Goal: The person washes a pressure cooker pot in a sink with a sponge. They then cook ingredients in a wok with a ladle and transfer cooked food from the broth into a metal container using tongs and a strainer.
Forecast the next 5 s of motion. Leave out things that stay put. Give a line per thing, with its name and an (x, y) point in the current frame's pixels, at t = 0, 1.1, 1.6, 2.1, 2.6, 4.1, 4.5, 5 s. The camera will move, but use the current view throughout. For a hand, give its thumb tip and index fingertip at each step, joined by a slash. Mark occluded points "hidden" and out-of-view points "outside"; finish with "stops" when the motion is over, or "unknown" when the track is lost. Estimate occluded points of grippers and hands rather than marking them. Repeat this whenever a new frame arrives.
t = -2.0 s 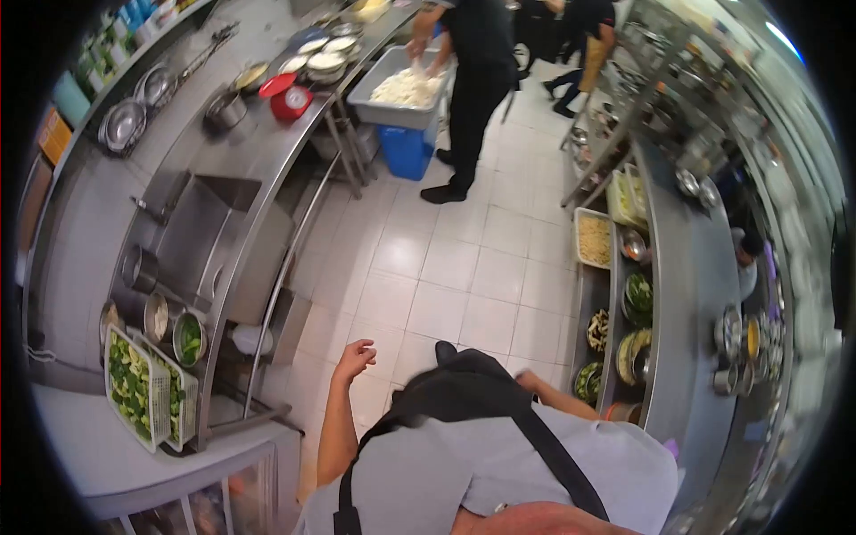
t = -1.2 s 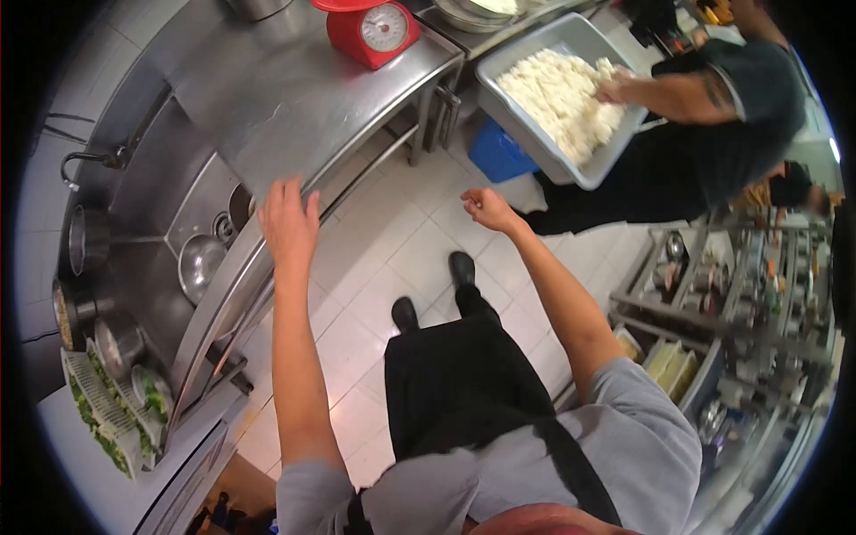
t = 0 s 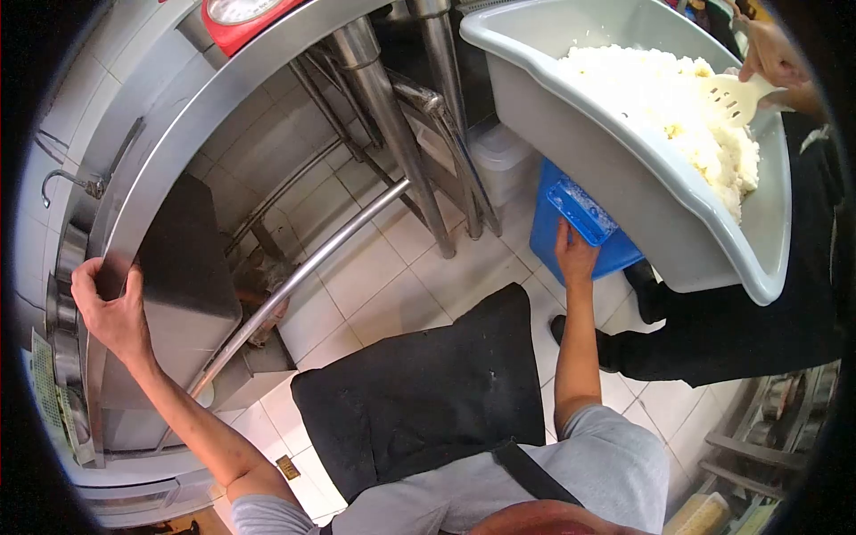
blue plastic bin: (575, 230) (581, 236) (624, 249) stops
gray tub of rice: (642, 134) (663, 147) (698, 134) stops
pressure cooker pot: hidden hidden hidden hidden hidden (485, 22) (506, 3) (511, 56)
gold-rimmed pressure cooker lid: hidden hidden hidden hidden hidden hidden outside (505, 2)
left hand: (120, 265)/(99, 258) (125, 263)/(104, 257) (160, 198)/(121, 166) (223, 120)/(192, 105) (225, 123)/(190, 105) (229, 123)/(192, 117) (229, 125)/(189, 120) (224, 139)/(184, 118)
right hand: (565, 222)/(569, 215) (642, 240)/(640, 223) (580, 220)/(572, 224) (402, 62)/(399, 63) (433, 56)/(434, 54) outside (480, 12)/(491, 21) (492, 62)/(500, 78)

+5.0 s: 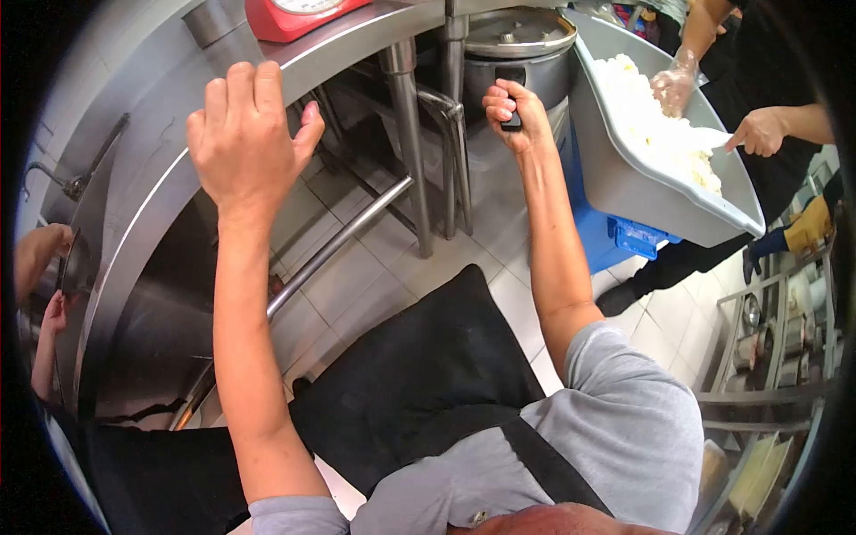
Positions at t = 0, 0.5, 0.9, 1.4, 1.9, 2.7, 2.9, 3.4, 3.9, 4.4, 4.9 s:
pressure cooker pot: (516, 74) (535, 36) (560, 26) (575, 19) (557, 36) (566, 88) (623, 138) (740, 193) hidden hidden hidden
gold-rimmed pressure cooker lid: (516, 32) (528, 4) (541, 10) (547, 17) (536, 48) (536, 99) (577, 130) (729, 195) hidden hidden hidden
left hand: (303, 104)/(274, 72) (514, 45)/(490, 12) (538, 37)/(506, 36) (538, 41)/(501, 41) (482, 63)/(472, 59) (426, 83)/(458, 77) (448, 115)/(483, 99) (583, 476)/(626, 322) unknown
right hand: (500, 77)/(507, 90) (524, 57)/(531, 64) (538, 43)/(548, 49) (541, 29)/(548, 38) (533, 51)/(548, 65) (600, 136)/(629, 178) (699, 237)/(727, 281) unknown

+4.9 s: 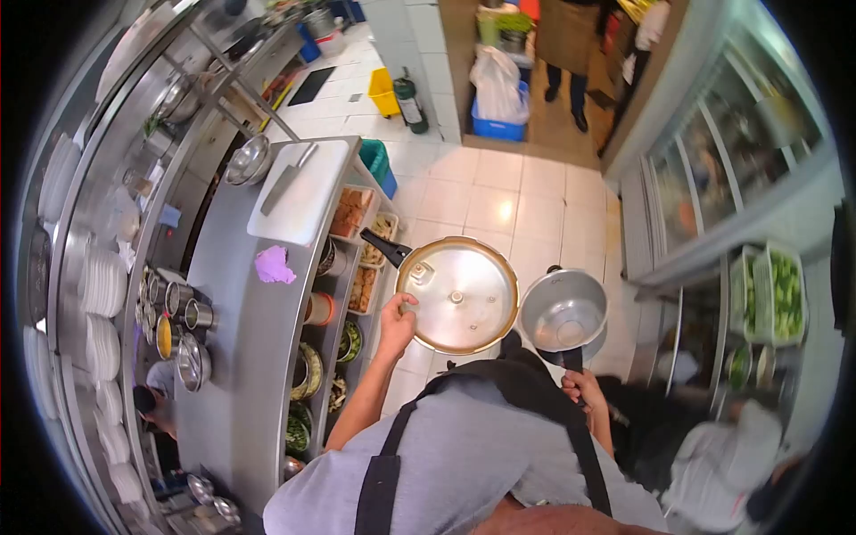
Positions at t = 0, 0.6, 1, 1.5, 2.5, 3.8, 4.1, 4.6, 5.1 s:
pressure cooker pot: (563, 310) (476, 111) (417, 68) (338, 49) (316, 16) outside outside outside outside
gold-rimmed pressure cooker lid: (456, 296) (400, 110) (363, 67) (317, 79) (277, 63) outside outside outside outside
left hand: (411, 320)/(416, 307) (371, 143)/(372, 132) (344, 96)/(344, 88) (313, 93)/(308, 91) (266, 72)/(266, 72) outside outside outside outside
right hand: (567, 374)/(570, 377) (495, 141)/(497, 144) (440, 79)/(446, 78) (362, 48)/(365, 48) (320, 20)/(323, 20) outside outside outside outside

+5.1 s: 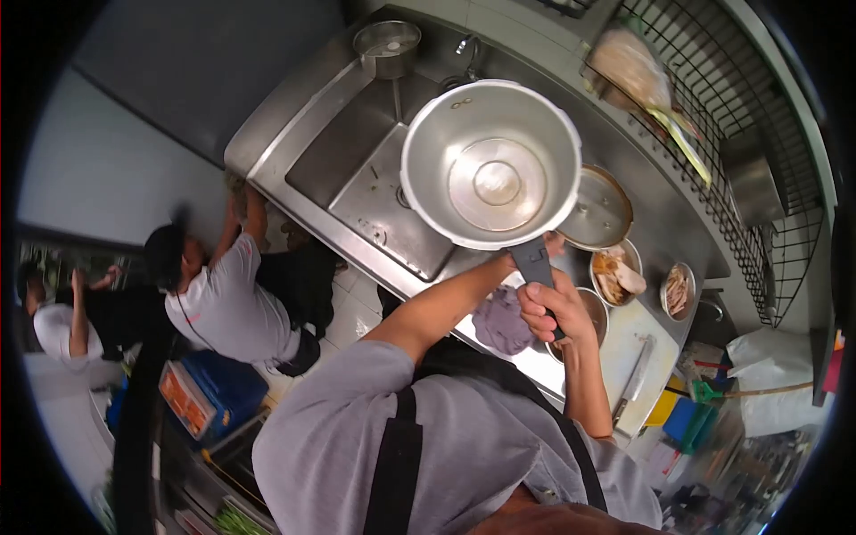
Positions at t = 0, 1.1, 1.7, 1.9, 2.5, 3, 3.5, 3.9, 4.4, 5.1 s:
pressure cooker pot: (491, 166) (402, 114) (410, 119) (405, 120) (409, 114) (404, 126) (403, 141) (408, 146) (400, 128) (394, 138)
blue-green sponge: hidden (389, 53) (383, 54) (383, 53) (431, 133) (382, 119) (417, 139) (400, 152) (384, 143) (410, 153)
left hand: (540, 242)/(542, 229) (394, 164)/(389, 166) (399, 164)/(395, 164) (392, 164)/(390, 163) (394, 158)/(391, 155) (386, 171)/(384, 168) (383, 182)/(385, 177) (393, 187)/(393, 182) (379, 177)/(381, 169) (378, 183)/(377, 181)
right hand: (534, 287)/(514, 268) (469, 94)/(476, 96) (381, 56)/(389, 51) (382, 55)/(389, 48) (430, 144)/(429, 139) (380, 113)/(381, 106) (418, 145)/(413, 138) (399, 135)/(389, 142) (383, 132)/(381, 130) (406, 138)/(413, 145)

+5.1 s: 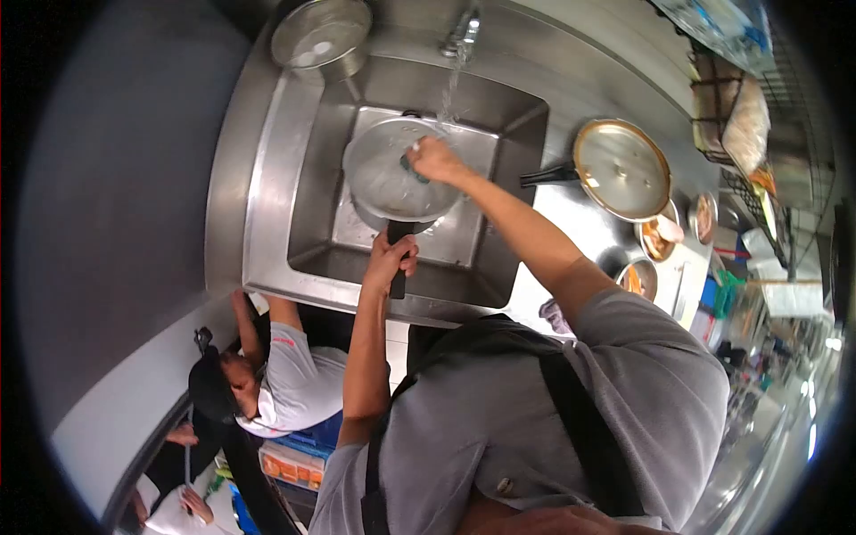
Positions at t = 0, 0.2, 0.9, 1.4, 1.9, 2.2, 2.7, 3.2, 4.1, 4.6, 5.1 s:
pressure cooker pot: (401, 171) (408, 171) (413, 168) (422, 162) (444, 170) (442, 163) (416, 151) (425, 152) (410, 155) (430, 164) (406, 192)
blue-green sponge: (413, 165) (394, 127) (320, 45) stops
left hand: (413, 240)/(407, 236) (416, 241)/(408, 233) (378, 215)/(377, 198) (410, 220)/(402, 210) (435, 243)/(429, 235) (433, 241)/(427, 230) (426, 229)/(414, 219) (427, 232)/(418, 223) (419, 241)/(409, 226) (429, 244)/(421, 229) (401, 276)/(389, 247)
right hand: (407, 156)/(416, 157) (384, 108)/(392, 112) (428, 105)/(420, 105) (438, 97)/(431, 97) (426, 104)/(418, 103) (428, 103)/(422, 103) (438, 118)/(431, 118) (470, 74)/(461, 74) (417, 178)/(413, 175) (475, 80)/(466, 81) (506, 107)/(499, 105)

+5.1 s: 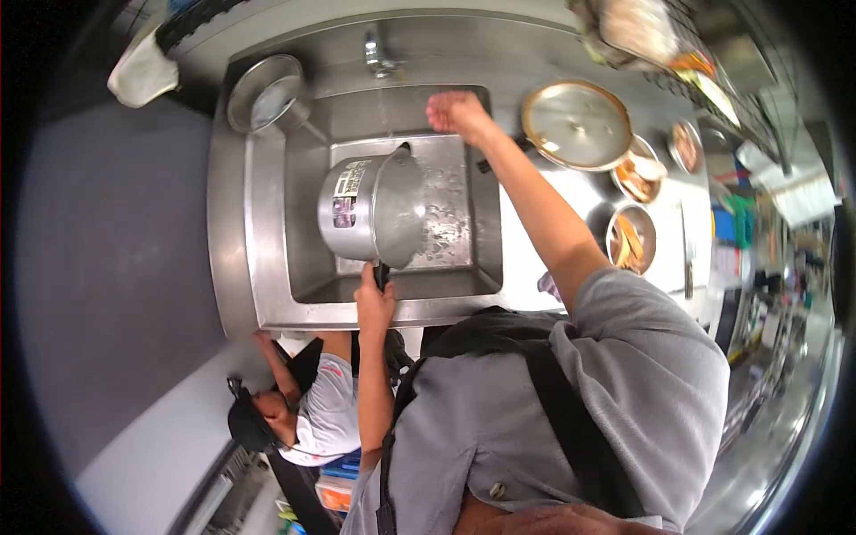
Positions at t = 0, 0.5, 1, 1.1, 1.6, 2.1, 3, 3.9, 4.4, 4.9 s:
pressure cooker pot: (372, 207) (356, 206) (585, 252) (634, 258) (730, 188) (695, 126) (677, 135) hidden hidden hidden
long metal ladle with wooden grip: hidden hidden hidden hidden hidden hidden (618, 498) (618, 498) (619, 500) (621, 520)
left hand: (388, 283)/(370, 259) (346, 295)/(337, 264) (538, 358)/(532, 327) (588, 355)/(580, 328) (696, 225)/(689, 221) (672, 157)/(663, 152) (664, 143)/(662, 119) (652, 336)/(650, 331) (688, 391)/(687, 390) (686, 387)/(684, 386)
right hand: (436, 104)/(431, 105) (541, 273)/(531, 266) (631, 342)/(625, 339) (639, 345)/(634, 342) (651, 356)/(647, 349) (617, 375)/(614, 374) (597, 402)/(591, 401) (629, 438)/(625, 436) (622, 486)/(616, 492) (636, 491)/(634, 492)

